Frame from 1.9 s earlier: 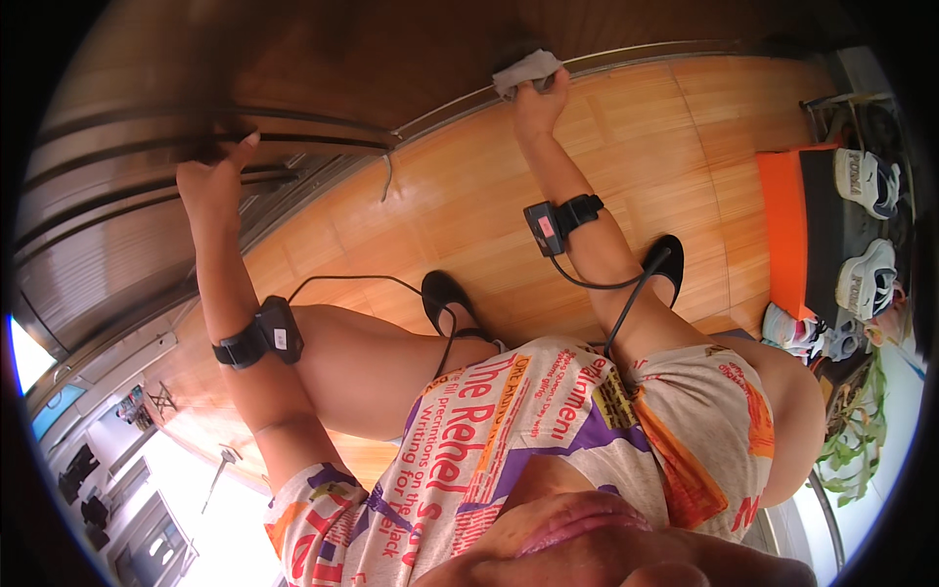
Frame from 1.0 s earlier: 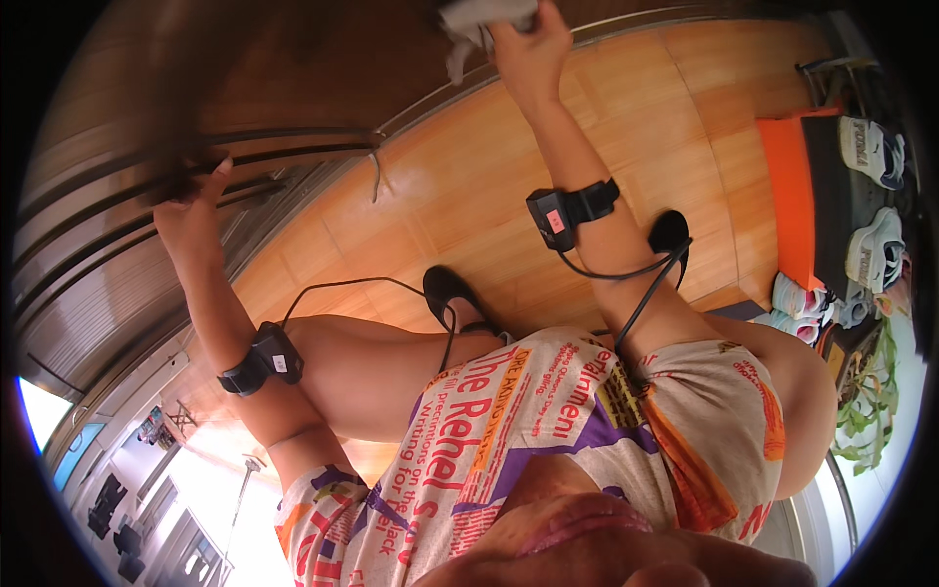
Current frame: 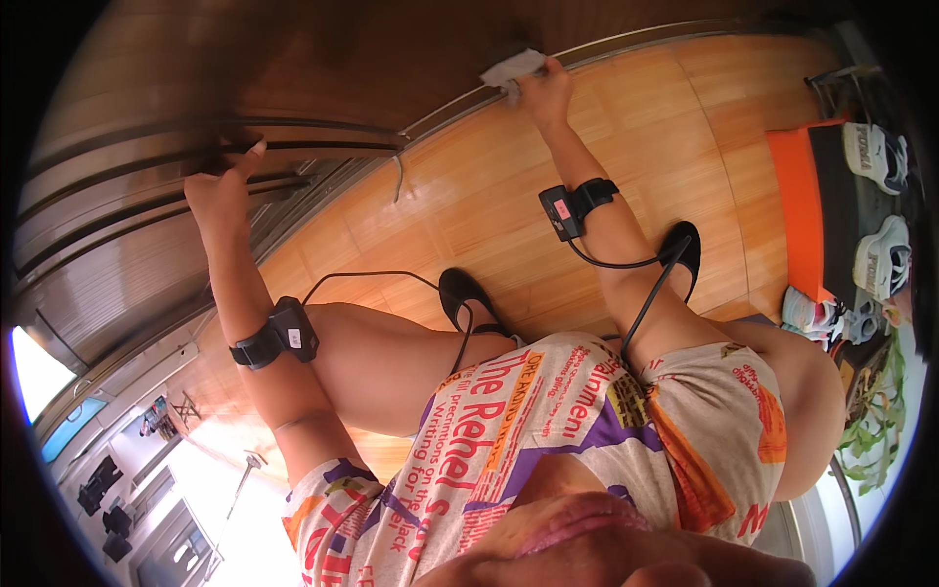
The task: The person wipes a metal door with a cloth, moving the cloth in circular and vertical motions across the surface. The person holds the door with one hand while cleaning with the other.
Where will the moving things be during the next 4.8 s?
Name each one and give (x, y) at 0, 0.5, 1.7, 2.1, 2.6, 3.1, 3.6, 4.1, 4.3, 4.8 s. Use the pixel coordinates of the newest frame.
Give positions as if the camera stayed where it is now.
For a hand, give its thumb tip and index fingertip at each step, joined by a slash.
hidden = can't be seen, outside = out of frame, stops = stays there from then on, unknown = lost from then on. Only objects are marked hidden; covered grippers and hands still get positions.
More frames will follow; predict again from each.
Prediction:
grey cleaning cloth: (512, 70) (465, 41) (525, 74) (526, 69) (627, 42) (619, 20) (620, 26) (590, 39) (600, 48) (617, 34)
left hand: (256, 142)/(239, 134) (258, 145)/(242, 135) (256, 143)/(242, 131) (253, 145)/(235, 130) (249, 149)/(228, 130) (236, 160)/(212, 137) (236, 165)/(211, 142) (244, 158)/(220, 134) stops
right hand: (512, 67)/(525, 60) (470, 31)/(494, 27) (541, 72)/(546, 66) (534, 70)/(542, 61) (635, 32)/(638, 25) (628, 15)/(644, 16) (625, 19)/(632, 16) (592, 29)/(602, 34) (595, 30)/(606, 32) (616, 23)/(623, 26)

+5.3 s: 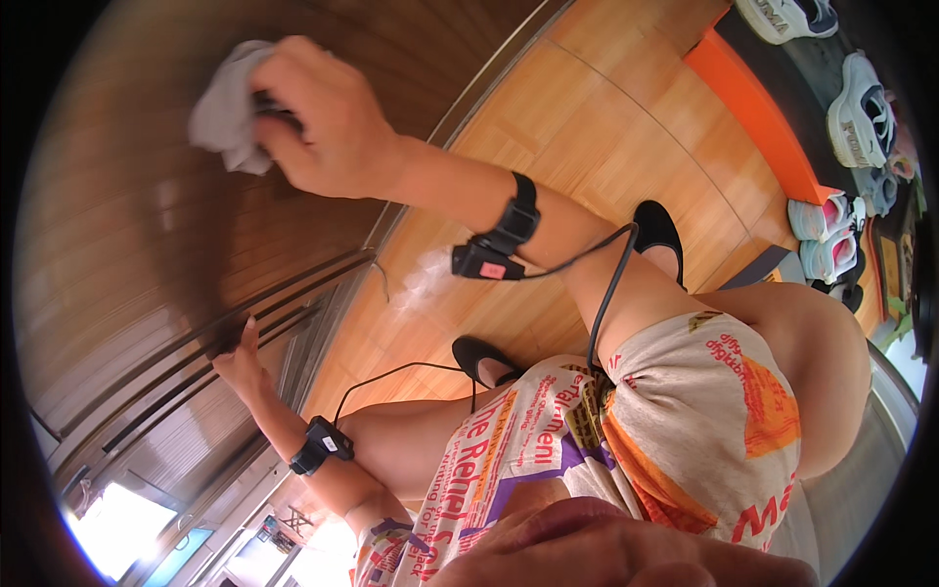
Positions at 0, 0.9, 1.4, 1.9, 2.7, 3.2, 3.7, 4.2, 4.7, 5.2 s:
grey cleaning cloth: (236, 107) (520, 26) (526, 25) outside (552, 4) outside outside (388, 129) (144, 177) outside
left hand: (250, 322)/(225, 309) (255, 324)/(230, 313) (254, 329)/(227, 317) (255, 333)/(232, 323) (262, 337)/(241, 332) (257, 351)/(249, 356) (254, 350)/(241, 345) (259, 343)/(243, 338) (261, 340)/(247, 342) (258, 339)/(240, 333)
right hand: (291, 104)/(289, 73) (514, 17)/(526, 16) (521, 21)/(534, 13) outside (535, 13)/(541, 9) outside outside (373, 151)/(373, 151) (166, 243)/(164, 220) outside

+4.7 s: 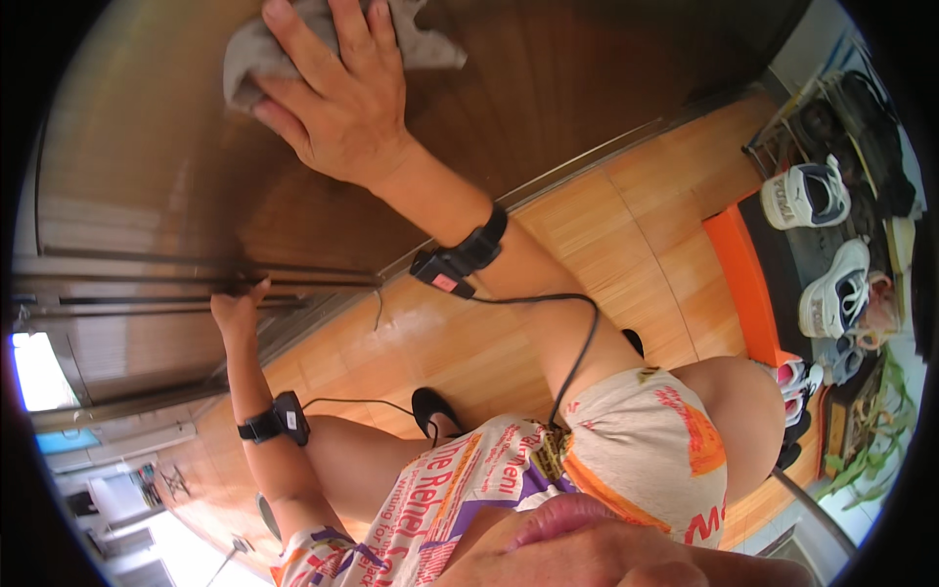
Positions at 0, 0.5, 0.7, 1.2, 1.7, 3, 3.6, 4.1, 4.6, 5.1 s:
grey cleaning cloth: (323, 47) outside outside outside (660, 106) outside outside (371, 75) (396, 113) (326, 261)
brown metal sliding door: (425, 95) (425, 95) (425, 95) (425, 95) (425, 95) (425, 95) (425, 95) (306, 4) outside (595, 49)
left hand: (266, 280)/(252, 275) (261, 280)/(247, 263) (259, 280)/(247, 266) (261, 285)/(246, 265) (258, 285)/(243, 266) (275, 286)/(259, 272) (281, 278)/(259, 257) (302, 260)/(273, 264) (377, 243)/(348, 180) (413, 347)/(407, 328)
right hand: (292, 117)/(308, 96) outside outside outside (668, 89)/(661, 101) unknown

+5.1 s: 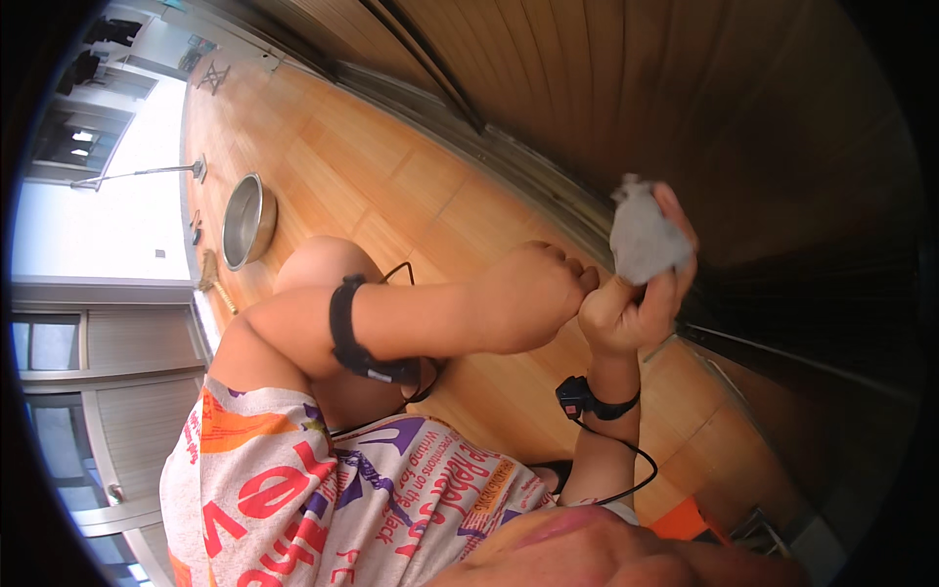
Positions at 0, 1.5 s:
grey cleaning cloth: (646, 235) outside
left hand: (554, 313)/(569, 296) outside
right hand: (634, 251)/(640, 221) outside

